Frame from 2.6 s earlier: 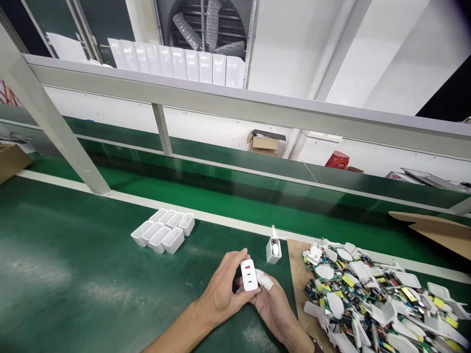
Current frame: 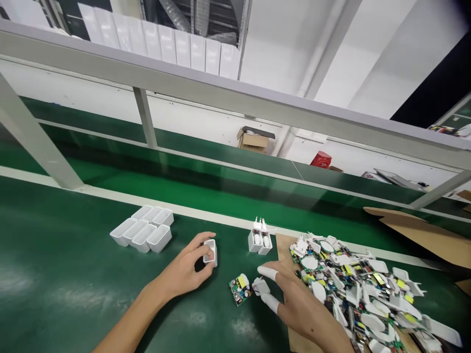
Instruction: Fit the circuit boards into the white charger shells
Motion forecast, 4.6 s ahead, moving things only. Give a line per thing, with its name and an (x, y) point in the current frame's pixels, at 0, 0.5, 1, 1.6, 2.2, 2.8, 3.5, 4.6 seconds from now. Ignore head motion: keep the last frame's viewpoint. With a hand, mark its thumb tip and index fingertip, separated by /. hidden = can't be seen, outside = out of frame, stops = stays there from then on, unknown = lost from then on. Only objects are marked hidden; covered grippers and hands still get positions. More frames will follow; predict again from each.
white charger shell: (210, 252) (220, 259) (230, 259) (230, 261) (230, 262) (231, 263) (238, 263) (238, 260)
circuit board with plug cap: (241, 287) (235, 284) (245, 262) (238, 263) (239, 263) (239, 264) (235, 263) (234, 260)
left hand: (210, 260)/(210, 263) (218, 278)/(223, 238) (224, 270)/(231, 237) (225, 273)/(233, 239) (226, 274)/(234, 239) (229, 275)/(236, 240) (229, 267)/(224, 235) (225, 256)/(225, 233)
right hand: (265, 289)/(256, 276) (249, 292)/(237, 271) (255, 277)/(258, 253) (250, 279)/(248, 255) (251, 279)/(248, 256) (250, 279)/(247, 255) (248, 278)/(238, 265) (246, 276)/(237, 261)

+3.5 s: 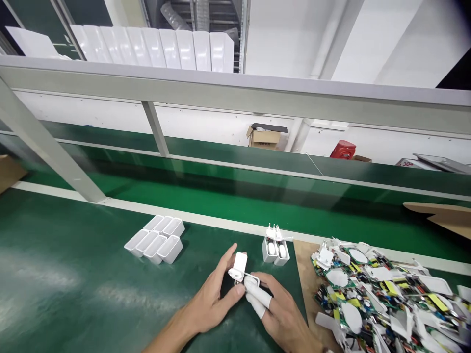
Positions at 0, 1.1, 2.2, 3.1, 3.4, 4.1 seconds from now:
white charger shell: (248, 282) (247, 280) (246, 288) (254, 248) (256, 247) (260, 244)
circuit board with plug cap: (247, 279) (246, 274) hidden (259, 243) (262, 242) (265, 242)
left hand: (239, 285)/(234, 246) (235, 271)/(234, 244) (259, 317)/(242, 256) (245, 253)/(240, 224) (255, 263)/(252, 222) (256, 237)/(258, 217)
right hand: (262, 297)/(249, 283) (260, 293)/(249, 276) (257, 283)/(248, 277) (286, 267)/(294, 250) (281, 269)/(288, 249) (282, 267)/(292, 249)

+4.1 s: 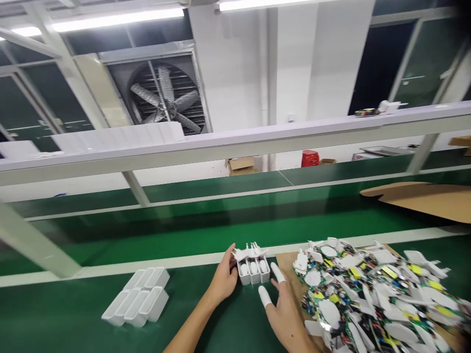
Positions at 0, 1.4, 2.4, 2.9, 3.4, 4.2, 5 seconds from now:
white charger shell: (153, 304) (220, 296) (218, 305) (210, 299) (222, 310) (225, 310) (228, 310)
circuit board with plug cap: hidden (331, 273) (238, 347) (235, 308) stops
left hand: (239, 266)/(239, 245) (219, 307)/(222, 291) (223, 328)/(217, 289) (207, 304)/(206, 275) (223, 323)/(217, 277) (223, 323)/(222, 280) (226, 322)/(225, 280)
right hand: (266, 288)/(273, 266) (324, 269)/(317, 258) outside/(236, 327) (253, 314)/(240, 292) (253, 319)/(243, 289) (252, 322)/(240, 285) (256, 321)/(241, 285)

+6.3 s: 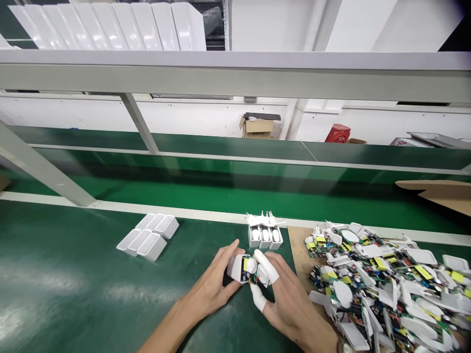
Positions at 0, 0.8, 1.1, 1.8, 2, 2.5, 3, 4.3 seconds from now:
circuit board with plug cap: (249, 269) (251, 266) (250, 266) (248, 270) (248, 273) (243, 266) (237, 266) hidden
left hand: (238, 277)/(237, 241) (239, 276)/(238, 240) (239, 276)/(237, 240) (240, 282)/(239, 243) (241, 284)/(240, 244) (233, 268)/(232, 238) (240, 283)/(231, 237) (245, 285)/(231, 245)
right hand: (264, 282)/(256, 251) (266, 282)/(257, 251) (266, 282)/(256, 250) (264, 284)/(254, 254) (258, 285)/(252, 258) (252, 277)/(249, 255) (252, 283)/(238, 270) (255, 267)/(247, 262)

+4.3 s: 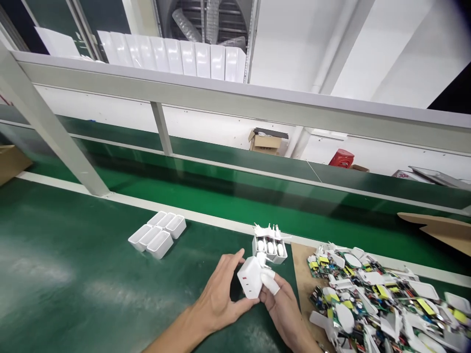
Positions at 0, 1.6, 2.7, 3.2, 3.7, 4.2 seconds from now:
white charger with plug cap: (280, 252) (270, 255) (222, 186) stops
white charger with plug cap: (270, 250) (260, 248) (216, 184) stops
white charger shell: (260, 247) (235, 238) (219, 192) stops
circuit board with plug cap: (261, 244) (238, 237) hidden hidden hidden hidden
white charger shell: (250, 277) (257, 235) (205, 180) stops
white charger shell: (176, 226) (176, 226) (176, 226) (213, 227) (245, 260) (232, 262)
circuit board with plug cap: hidden hidden hidden hidden (355, 304) (255, 289)
left hand: (251, 294)/(243, 251) (256, 260)/(221, 220) (233, 209)/(224, 192) (213, 234)/(208, 239) (247, 282)/(243, 271) (233, 268)/(240, 252)
right hand: (264, 276)/(254, 271) (256, 277)/(262, 249) (256, 280)/(263, 251) (270, 290)/(267, 260) (359, 309)/(360, 280) (269, 269)/(262, 256)

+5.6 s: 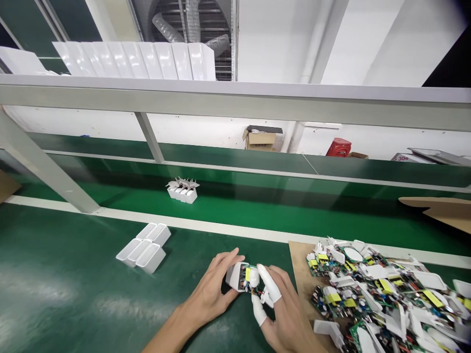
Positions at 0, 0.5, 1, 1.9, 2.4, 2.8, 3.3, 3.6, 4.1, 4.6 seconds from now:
white charger shell: (236, 277) (238, 277) (238, 276) (241, 276) (242, 277) (243, 278) (246, 281) (242, 279) (246, 278) (241, 282)
circuit board with plug cap: (249, 277) (250, 278) (253, 277) (254, 277) (254, 277) (253, 278) (244, 278) (240, 277) (244, 276) (239, 280)
left hand: (237, 283)/(237, 249) (235, 285)/(240, 251) (239, 283)/(241, 251) (243, 285)/(242, 252) (245, 287)/(243, 252) (247, 288)/(245, 253) (235, 278)/(238, 249) (239, 283)/(238, 249) (238, 279)/(231, 245) (239, 287)/(236, 252)
right hand: (266, 296)/(260, 269) (265, 300)/(260, 271) (266, 297)/(263, 265) (267, 299)/(264, 266) (267, 298)/(263, 266) (267, 300)/(259, 269) (256, 297)/(247, 277) (256, 295)/(242, 277) (263, 292)/(244, 280) (257, 293)/(246, 278)

